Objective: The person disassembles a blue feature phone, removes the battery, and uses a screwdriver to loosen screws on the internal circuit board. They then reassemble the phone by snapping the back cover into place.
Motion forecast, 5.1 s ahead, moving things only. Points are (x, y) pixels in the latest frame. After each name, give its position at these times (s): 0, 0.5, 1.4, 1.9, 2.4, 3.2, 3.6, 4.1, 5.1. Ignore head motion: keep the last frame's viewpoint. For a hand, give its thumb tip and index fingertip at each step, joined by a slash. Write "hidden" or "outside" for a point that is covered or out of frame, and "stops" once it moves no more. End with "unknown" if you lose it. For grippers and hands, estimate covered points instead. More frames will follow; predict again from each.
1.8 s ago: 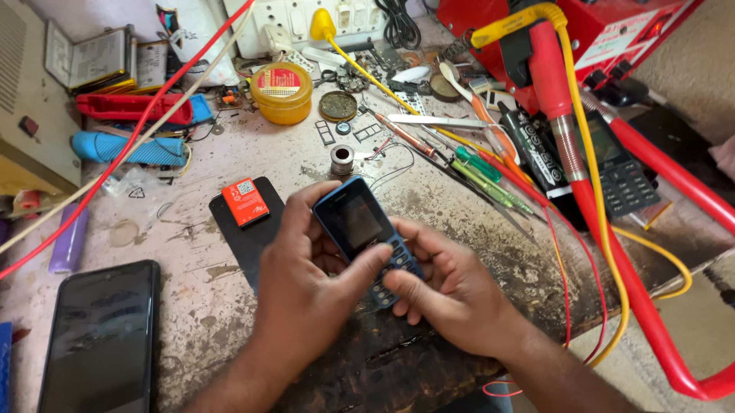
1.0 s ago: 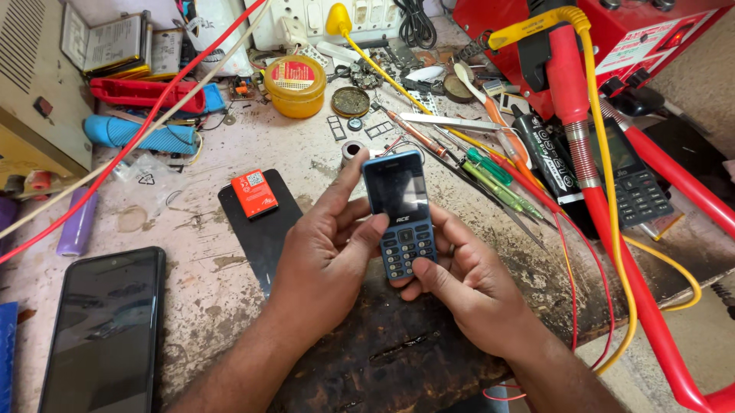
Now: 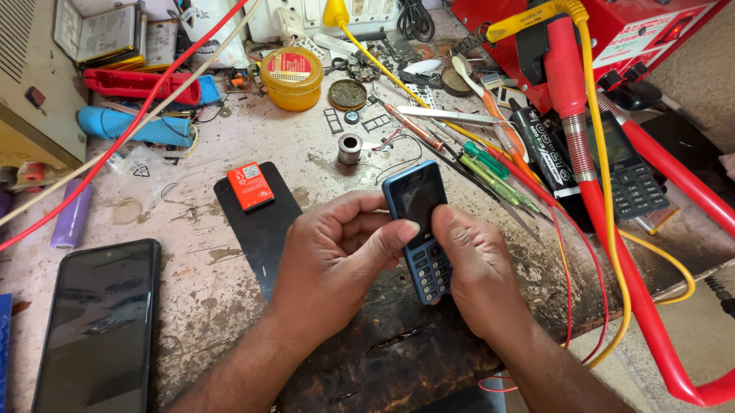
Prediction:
blue feature phone: (423, 232) (412, 203) (382, 206) (386, 205) (379, 200) (382, 205) (379, 203) (376, 205) (370, 206)
left hand: (408, 228)/(410, 208) (375, 213)/(359, 147) (389, 226)/(360, 159) (403, 249)/(356, 157) (397, 242)/(349, 159) (394, 258)/(350, 135) (386, 257)/(345, 134) (384, 249)/(338, 134) (383, 254)/(334, 146)
right hand: (445, 211)/(423, 241) (415, 241)/(413, 192) (413, 270)/(402, 225) (411, 268)/(396, 206) (406, 258)/(390, 185) (408, 264)/(397, 187) (402, 262)/(391, 185) (413, 266)/(387, 193) (402, 266)/(381, 204)

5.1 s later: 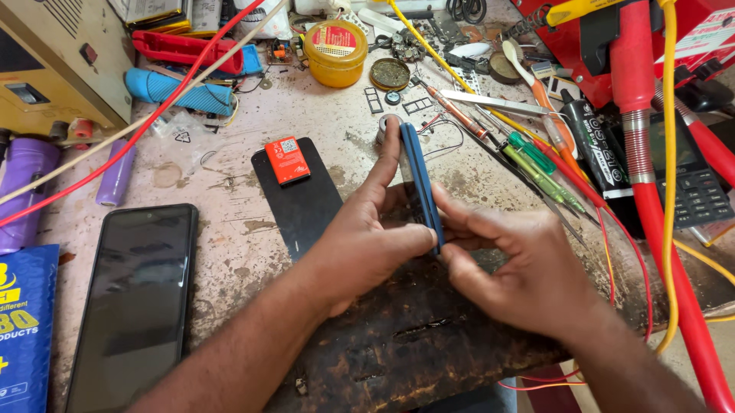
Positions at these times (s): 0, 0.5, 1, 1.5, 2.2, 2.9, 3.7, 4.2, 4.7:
blue feature phone: (419, 186) (416, 184) (417, 184) (419, 185) (417, 188) (441, 197) (450, 202) (451, 192) (454, 183)
blue phone back cover: (426, 186) (421, 184) (422, 184) (423, 185) (422, 189) (449, 195) (459, 199) (458, 196) (462, 187)
left hand: (429, 236)/(385, 122) (425, 239)/(377, 126) (426, 239)/(381, 129) (425, 235)/(386, 131) (418, 226)/(387, 137) (441, 264)/(419, 123) (440, 260)/(430, 128) (423, 241)/(457, 127) (422, 234)/(432, 105)
right hand: (447, 250)/(432, 184) (448, 250)/(432, 187) (446, 251)/(435, 189) (443, 254)/(436, 184) (440, 251)/(427, 180) (458, 235)/(462, 137) (472, 141)/(453, 133) (487, 171)/(470, 121) (483, 148)/(480, 100)

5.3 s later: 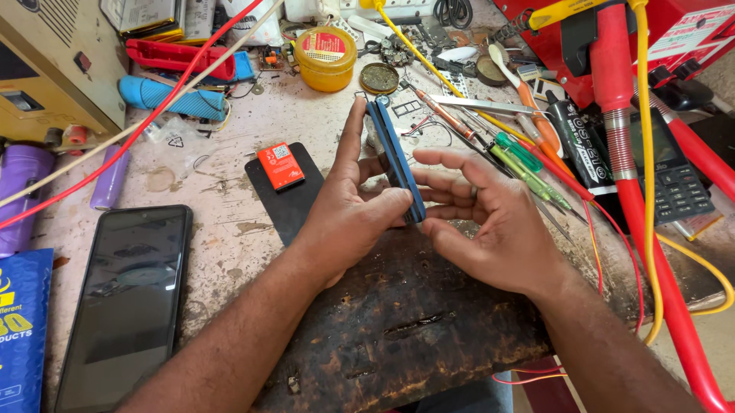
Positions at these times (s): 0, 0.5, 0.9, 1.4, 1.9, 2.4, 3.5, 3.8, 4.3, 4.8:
blue feature phone: (394, 161) (400, 162) (380, 168) (387, 175) (408, 175) (401, 166) (340, 143) (326, 140) (321, 138) (304, 129)
blue phone back cover: (401, 159) (407, 158) (425, 151) (431, 158) stops
red phone battery: hidden hidden (397, 182) (389, 195) (397, 208) (402, 220) (438, 214) (446, 193) (439, 159) (432, 166)
left hand: (402, 195)/(354, 102) (430, 209)/(361, 106) (398, 206)/(368, 107) (370, 163)/(397, 137) (380, 160)/(417, 133) (374, 153)/(417, 134) (346, 141)/(348, 116) (328, 133)/(331, 110) (325, 129)/(327, 110) (307, 125)/(310, 102)
right hand: (430, 224)/(420, 154) (433, 226)/(437, 152) (464, 191)/(441, 170) (459, 185)/(450, 168) (417, 180)/(416, 142) (436, 210)/(417, 135) (441, 226)/(443, 207) (448, 202)/(451, 185) (462, 161)/(470, 122) (490, 166)/(490, 141)

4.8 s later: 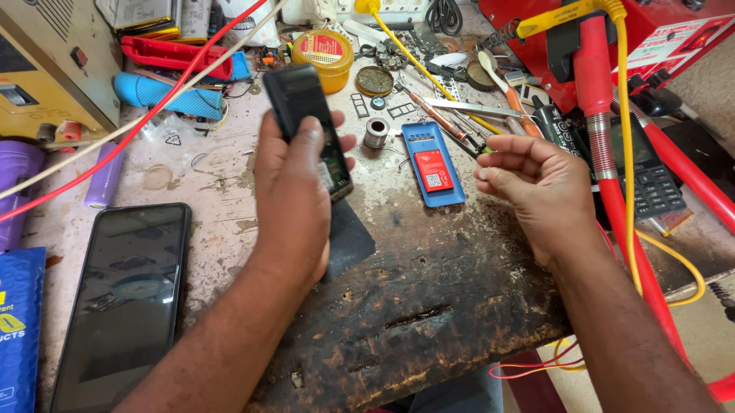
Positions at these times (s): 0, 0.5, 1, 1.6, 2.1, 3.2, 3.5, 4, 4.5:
blue feature phone: (308, 132) (272, 117) (308, 119) (349, 129) (393, 180) (407, 183) (396, 184) (386, 175) (398, 169)
orange-red phone battery: hidden hidden hidden hidden (469, 159) (410, 204) (402, 202) (395, 201) (410, 186)
left hand: (312, 128)/(315, 105) (247, 94)/(273, 82) (264, 96)/(321, 87) (300, 106)/(357, 86) (372, 155)/(403, 147) (385, 162)/(415, 147) (374, 160)/(407, 153) (391, 156)/(404, 151) (382, 151)/(410, 130)
right hand: (488, 169)/(488, 145) (433, 156)/(431, 141) (313, 189)/(310, 166) (336, 153)/(326, 137) (487, 153)/(466, 125) (408, 215)/(414, 173) (393, 251)/(407, 174) (386, 251)/(405, 164) (386, 248)/(408, 157)

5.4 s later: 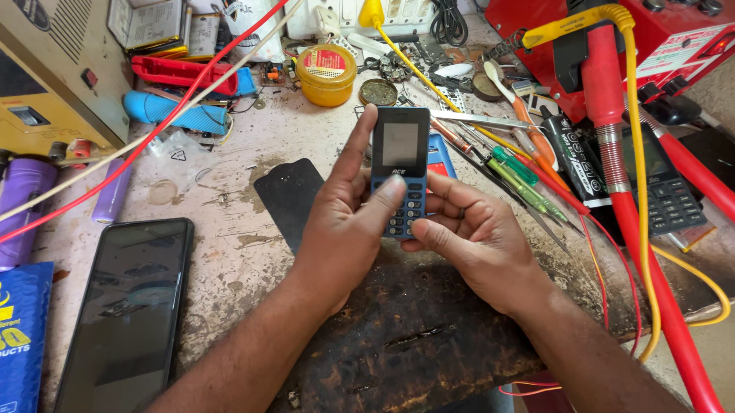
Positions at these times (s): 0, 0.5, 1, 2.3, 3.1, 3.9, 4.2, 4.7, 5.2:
left hand: (401, 189)/(368, 108) (406, 208)/(367, 115) (397, 217)/(371, 126) (402, 216)/(377, 124) (401, 215)/(377, 123) (405, 199)/(388, 133) (406, 200)/(397, 146) (412, 200)/(406, 157) (415, 202)/(413, 160)
right hand: (417, 230)/(414, 170) (412, 238)/(434, 145) (410, 242)/(432, 152) (414, 239)/(438, 152) (413, 239)/(435, 153) (417, 230)/(440, 146) (417, 230)/(439, 142) (439, 221)/(445, 198) (447, 209)/(442, 190)

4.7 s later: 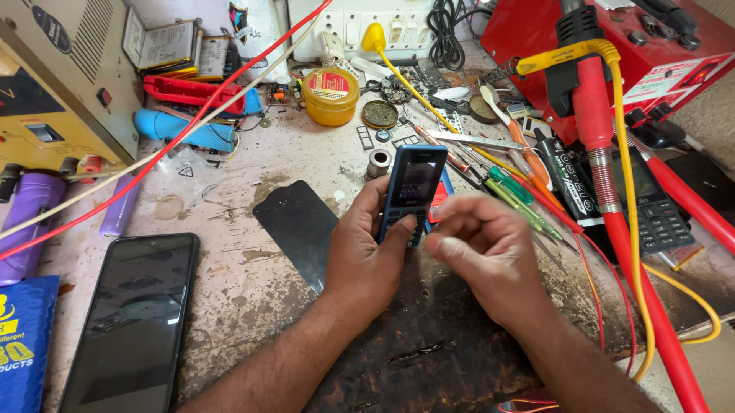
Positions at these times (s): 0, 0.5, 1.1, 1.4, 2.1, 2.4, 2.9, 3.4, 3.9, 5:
blue feature phone: (411, 196) (412, 195) (419, 195) (427, 197) (410, 212) (423, 202) (412, 211) (421, 196) (411, 194) (406, 204)
orange-red phone battery: hidden hidden (417, 220) (414, 220) (412, 240) (419, 228) (409, 239) (419, 222) (418, 216) (400, 228)
thin metal screwdriver: (528, 232) (528, 232) (528, 232) hidden hidden hidden hidden hidden hidden (477, 193)
left hand: (411, 218)/(406, 177) (414, 220)/(412, 179) (396, 199)/(435, 194) (422, 217)/(414, 198) (406, 222)/(417, 200) (421, 209)/(430, 194) (400, 219)/(411, 197) (425, 207)/(432, 191) (413, 194)/(414, 189) (375, 180)/(426, 208)
right hand: (437, 238)/(443, 216) (445, 226)/(440, 209) (449, 209)/(440, 174) (456, 203)/(453, 185) (433, 236)/(436, 208) (448, 215)/(449, 188) (435, 233)/(436, 210) (450, 206)/(451, 182) (543, 244)/(545, 228) (447, 204)/(445, 192)

